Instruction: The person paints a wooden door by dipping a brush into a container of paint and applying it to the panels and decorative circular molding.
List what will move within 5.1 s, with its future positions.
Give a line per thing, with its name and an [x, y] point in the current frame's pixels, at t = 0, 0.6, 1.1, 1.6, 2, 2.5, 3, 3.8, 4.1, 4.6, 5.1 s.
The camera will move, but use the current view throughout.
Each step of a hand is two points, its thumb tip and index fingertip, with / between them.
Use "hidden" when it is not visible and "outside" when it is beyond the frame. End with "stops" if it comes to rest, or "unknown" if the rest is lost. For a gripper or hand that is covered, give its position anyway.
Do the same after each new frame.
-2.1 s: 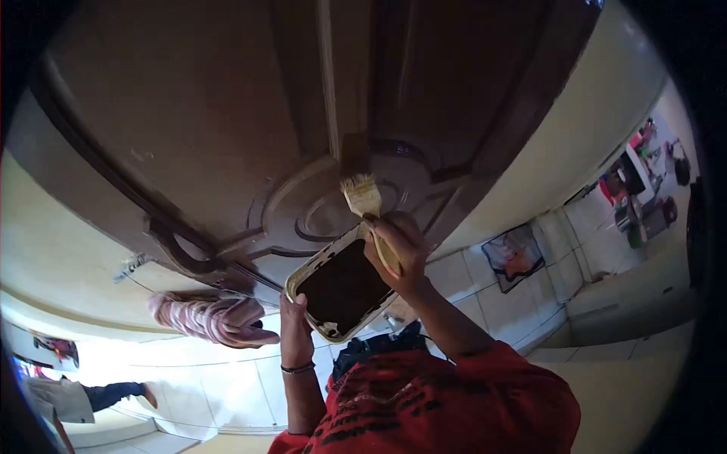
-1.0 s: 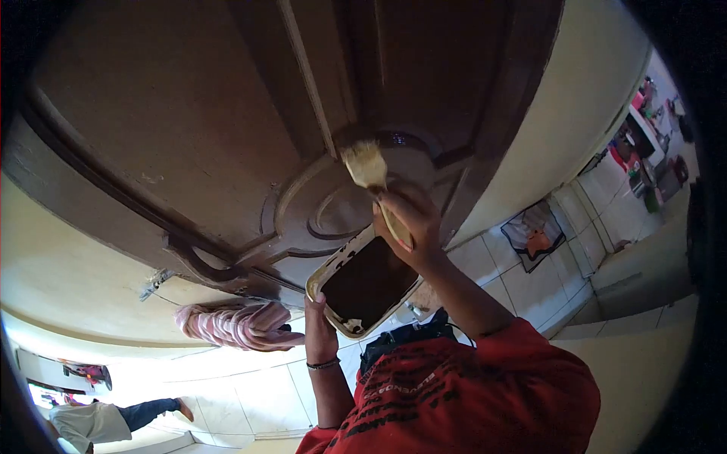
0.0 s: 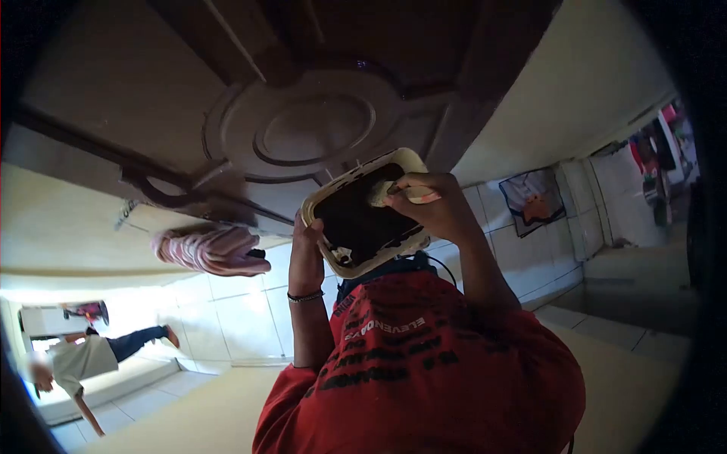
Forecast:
wooden-handled paintbrush: [398, 193] [444, 183] [415, 170] [343, 126] [384, 118] [380, 116] [373, 118] [405, 125] [398, 120] [349, 131] [403, 135]
white rectangular paint container: [363, 215] [404, 200] [378, 189] [322, 191] [330, 187] [330, 187] [330, 188] [333, 189] [335, 189] [328, 197] [339, 198]
left hand: [317, 217]/[320, 198] [364, 207]/[354, 191] [333, 196]/[334, 179] [271, 213]/[283, 195] [270, 209]/[287, 193] stops
right hand: [391, 201]/[397, 191] [443, 190]/[445, 179] [419, 185]/[418, 166] [348, 145]/[348, 132] [379, 134]/[384, 124] [374, 132]/[378, 123] [368, 139]/[372, 127] [406, 138]/[415, 132] [393, 135]/[402, 128] [349, 147]/[352, 134] [399, 149]/[407, 141]

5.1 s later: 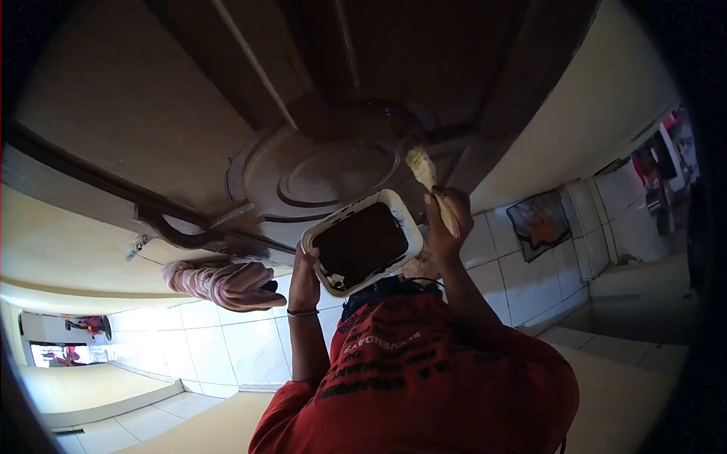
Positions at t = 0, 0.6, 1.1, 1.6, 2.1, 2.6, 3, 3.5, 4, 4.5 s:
wooden-handled paintbrush: [429, 184] [461, 188] [430, 221] [406, 233] [351, 222] [287, 205] [312, 203] [362, 167] [307, 196] [295, 214]
white rectangular paint container: [361, 242] [372, 238] [388, 240] [386, 246] [356, 246] [336, 249] [342, 247] [347, 241] [342, 246] [345, 250]
left hand: [310, 249]/[319, 233] [323, 243]/[330, 228] [347, 240]/[345, 224] [350, 250]/[342, 233] [315, 258]/[316, 242] [297, 263]/[299, 245] [301, 257]/[304, 241] [302, 254]/[305, 238] [302, 257]/[305, 241] [308, 255]/[311, 239]
right hand: [425, 198]/[433, 191] [462, 199]/[469, 195] [437, 227]/[439, 224] [404, 241]/[408, 233] [368, 240]/[358, 231] [301, 221]/[292, 212] [325, 224]/[317, 218] [368, 193]/[367, 181] [324, 215]/[317, 211] [312, 229]/[304, 224]

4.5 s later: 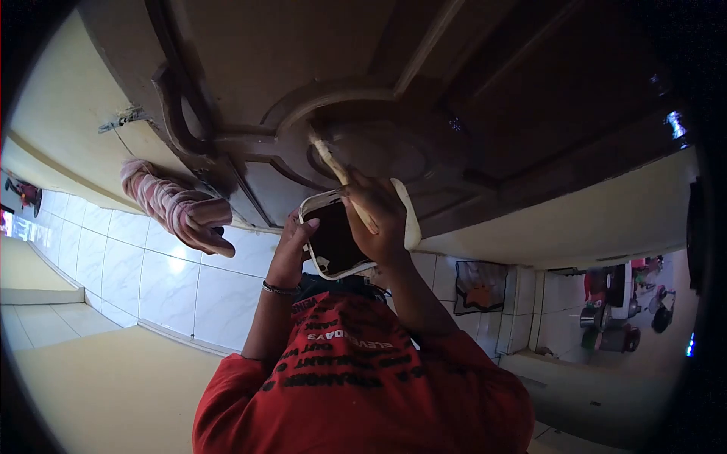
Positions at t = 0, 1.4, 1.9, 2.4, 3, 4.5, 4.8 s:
wooden-handled paintbrush: [340, 174] [433, 186] [358, 191] [360, 217] [350, 227] [294, 185] [339, 158]
white rectangular paint container: [348, 232] [364, 228] [346, 230] [323, 226] [313, 226] [296, 222] [299, 220]
left hand: [314, 220]/[313, 205] [321, 219]/[320, 204] [307, 222]/[307, 208] [281, 218]/[280, 202] [268, 216]/[275, 201] [253, 216]/[261, 207] [252, 215]/[260, 206]
right hand: [347, 198]/[346, 189] [427, 211]/[432, 204] [362, 215]/[368, 198] [365, 221]/[366, 211] [358, 234]/[356, 222] [303, 201]/[297, 189] [342, 179]/[345, 166]

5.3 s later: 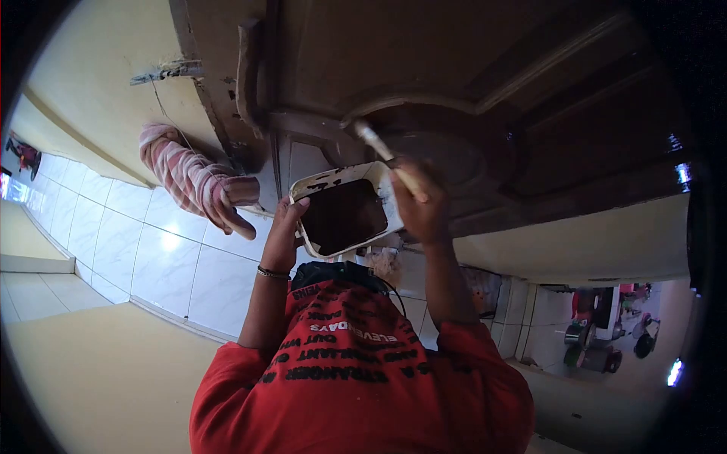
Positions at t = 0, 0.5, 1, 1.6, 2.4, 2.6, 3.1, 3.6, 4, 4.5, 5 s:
wooden-handled paintbrush: [389, 158] [366, 175] [395, 179] [402, 173] [513, 184] [436, 178] [434, 166] [517, 234] [487, 245] [480, 228] [467, 221]
white rectangular paint container: [348, 210] [353, 218] [357, 216] [358, 217] [377, 219] [375, 222] [377, 226] [404, 232] [427, 240] [414, 238] [414, 241]
left hand: [302, 200]/[304, 192] [314, 203]/[315, 194] [317, 201]/[317, 192] [319, 202]/[319, 192] [335, 201]/[336, 192] [335, 203]/[335, 195] [338, 209]/[336, 199] [371, 212]/[368, 202] [402, 217]/[403, 209] [383, 220]/[385, 213] [388, 227]/[384, 215]
right hand: [391, 174]/[394, 163] [374, 190]/[374, 181] [397, 200]/[401, 192] [405, 196]/[411, 185] [513, 203]/[511, 198] [436, 201]/[443, 193] [433, 187]/[441, 178] [534, 256]/[525, 246] [508, 271]/[495, 250] [477, 235]/[472, 232] [467, 224]/[461, 225]

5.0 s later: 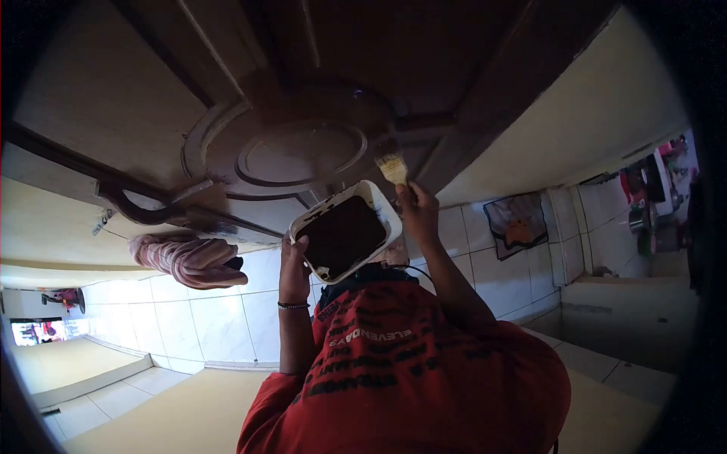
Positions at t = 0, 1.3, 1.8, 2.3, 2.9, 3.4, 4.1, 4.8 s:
wooden-handled paintbrush: [399, 179] [400, 163] [416, 193] [424, 196] [419, 177] [443, 176] [417, 172] [482, 163]
white rectangular paint container: [344, 233] hidden [354, 225] [362, 227] [350, 235] stops
right hand: [396, 185]/[398, 186] [402, 170]/[400, 171] [429, 215]/[423, 191] [405, 242]/[416, 211] [431, 189]/[426, 172] [453, 191]/[453, 177] [423, 189]/[420, 179] [486, 175]/[483, 163]

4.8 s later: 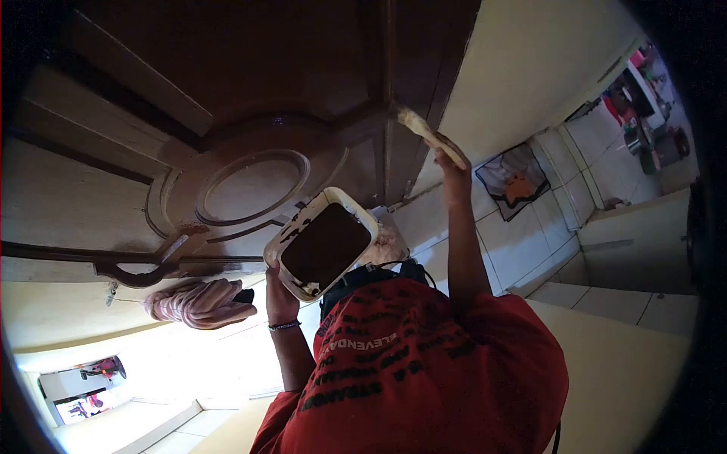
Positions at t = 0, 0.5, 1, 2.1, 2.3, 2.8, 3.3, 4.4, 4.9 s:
wooden-handled paintbrush: [429, 136] [424, 143] [418, 145] [360, 168] [409, 148] [342, 228] [340, 245] [195, 274] [194, 272]
white rectangular paint container: [323, 244] [321, 244] [322, 243] [321, 243] [320, 243] [324, 248] [330, 258] [232, 296] [223, 308]
right hand: [437, 147]/[433, 135] [431, 155]/[427, 142] [420, 158]/[416, 143] [372, 183]/[368, 175] [415, 165]/[409, 157] [339, 228]/[344, 221] [337, 246]/[339, 237] [208, 285]/[200, 278] [203, 284]/[198, 275]

